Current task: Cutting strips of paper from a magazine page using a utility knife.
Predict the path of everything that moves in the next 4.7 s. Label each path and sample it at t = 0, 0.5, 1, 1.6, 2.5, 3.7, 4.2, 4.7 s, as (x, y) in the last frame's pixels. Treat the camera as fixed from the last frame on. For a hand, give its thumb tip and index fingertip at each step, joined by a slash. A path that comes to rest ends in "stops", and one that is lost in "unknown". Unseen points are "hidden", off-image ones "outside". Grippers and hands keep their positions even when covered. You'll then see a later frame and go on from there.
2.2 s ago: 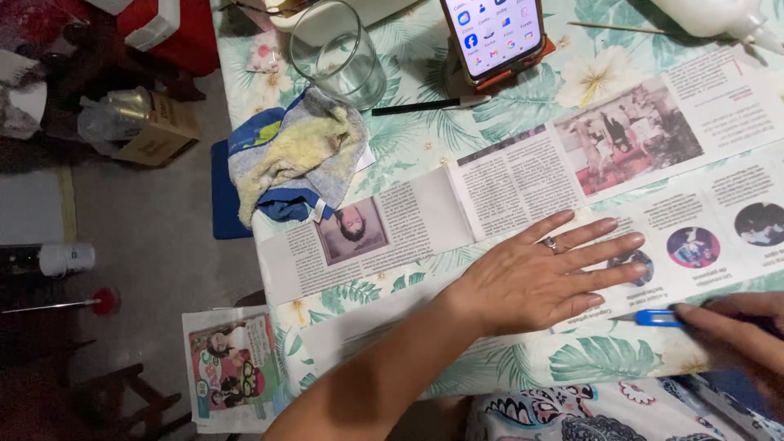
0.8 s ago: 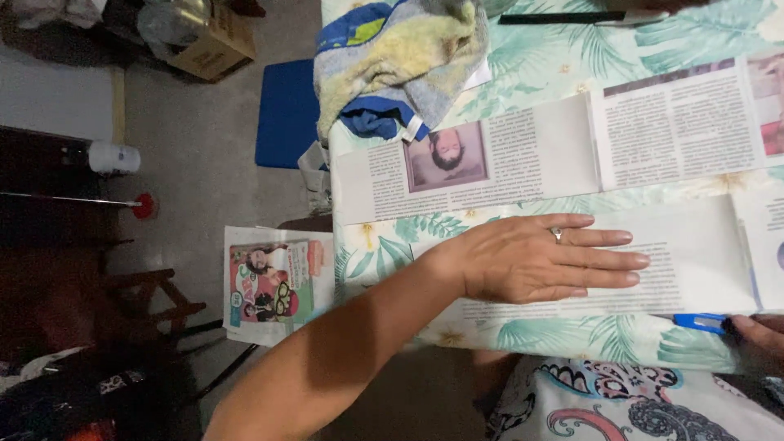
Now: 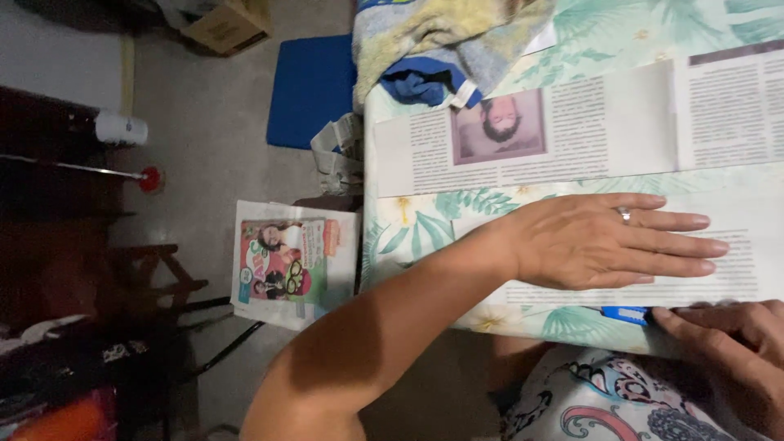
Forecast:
blue utility knife: (639, 316) (570, 315) (502, 315) outside (688, 284) (768, 176) outside outside
magazine strip with round photos: (741, 245) (650, 248) (642, 252) (708, 231) (605, 131) stops
magazine strip with portrait and pink photo: (680, 115) (680, 115) (680, 115) (680, 115) (653, 130) (681, 336) (660, 267) (714, 255)
left hand: (648, 283)/(708, 268) (657, 286)/(713, 272) (649, 277)/(704, 267) (565, 238)/(591, 223) (647, 131)/(632, 84) (669, 363)/(605, 326) (646, 230)/(629, 229) outside
right hand: (646, 359)/(663, 308) (596, 368)/(590, 309) (546, 374)/(515, 314) outside (729, 301)/(701, 260) outside outside outside

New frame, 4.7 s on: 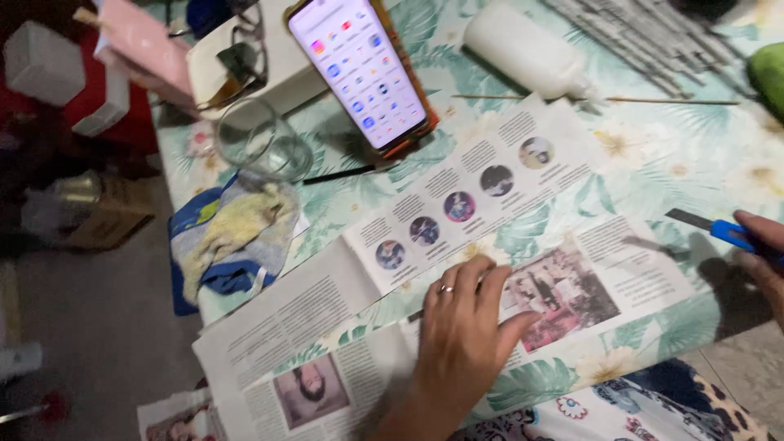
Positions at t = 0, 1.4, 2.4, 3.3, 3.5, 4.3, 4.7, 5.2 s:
blue utility knife: (737, 235) (729, 296) (678, 334) (632, 346) (650, 331) (539, 368) (509, 381) (544, 366)
magazine strip with portrait and pink photo: (423, 355) (436, 341) (423, 351) (418, 350) (431, 340) (436, 341) (442, 338) (467, 324)
left hand: (535, 313)/(506, 272) (655, 303)/(669, 249) (637, 293)/(668, 247) (466, 377)/(494, 345) (483, 364)/(513, 331) (486, 351)/(522, 324) (499, 351)/(532, 321) (518, 349)/(552, 315)
right hand: (751, 258)/(752, 222) (764, 307)/(734, 279) (710, 348)/(680, 316) (660, 364)/(641, 325) (684, 343)/(661, 312) (555, 392)/(547, 358) (534, 399)/(518, 370) (571, 385)/(555, 353)

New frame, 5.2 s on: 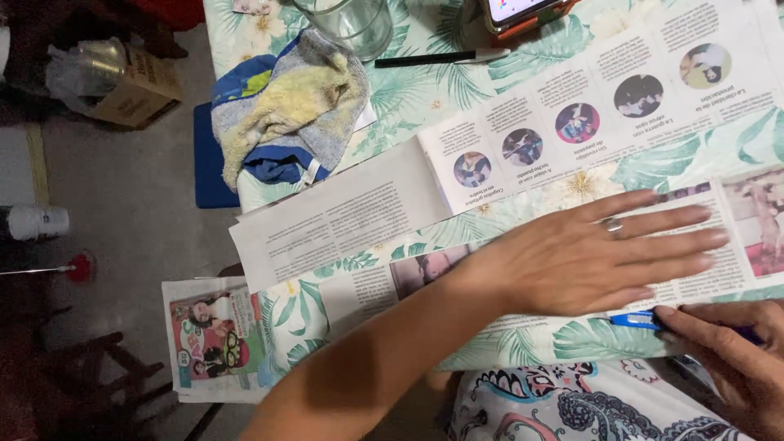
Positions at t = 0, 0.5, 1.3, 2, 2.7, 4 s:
blue utility knife: (646, 321) (643, 317) (518, 341) (632, 321) (736, 303) (545, 323)
magazine strip with portrait and pink photo: (573, 260) (599, 260) (603, 257) (594, 226) (597, 237) (570, 249)
left hand: (646, 297)/(708, 264) (522, 307)/(571, 287) (535, 307)/(580, 283) (566, 308)/(552, 248) (623, 285)/(581, 223) (473, 310)/(502, 284)
right hand: (675, 346)/(667, 309) (669, 353)/(661, 308) (558, 367)/(533, 331) unknown

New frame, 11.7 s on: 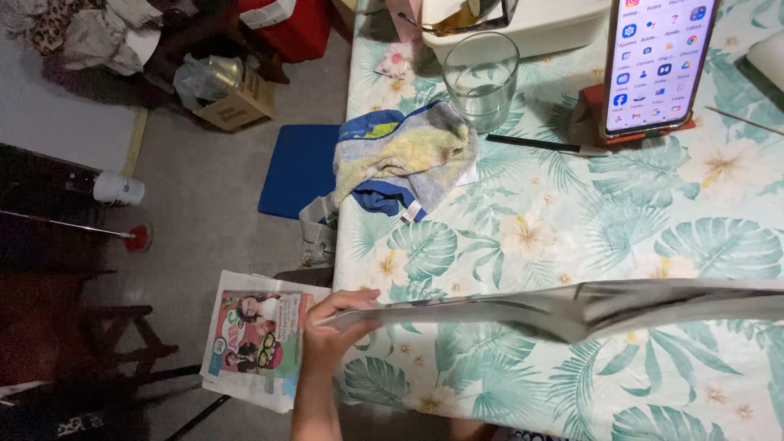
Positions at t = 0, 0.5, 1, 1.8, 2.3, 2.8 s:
magazine strip with round photos: (581, 306) (562, 300) (509, 261) (531, 275) (561, 296) (472, 362)
magazine strip with portrait and pink photo: (581, 301) hidden hidden hidden (587, 262) (587, 262)
left hand: (380, 323)/(371, 306) (362, 302)/(349, 291) (333, 263)/(299, 242) (537, 290)/(535, 231) (551, 279)/(564, 277) unknown

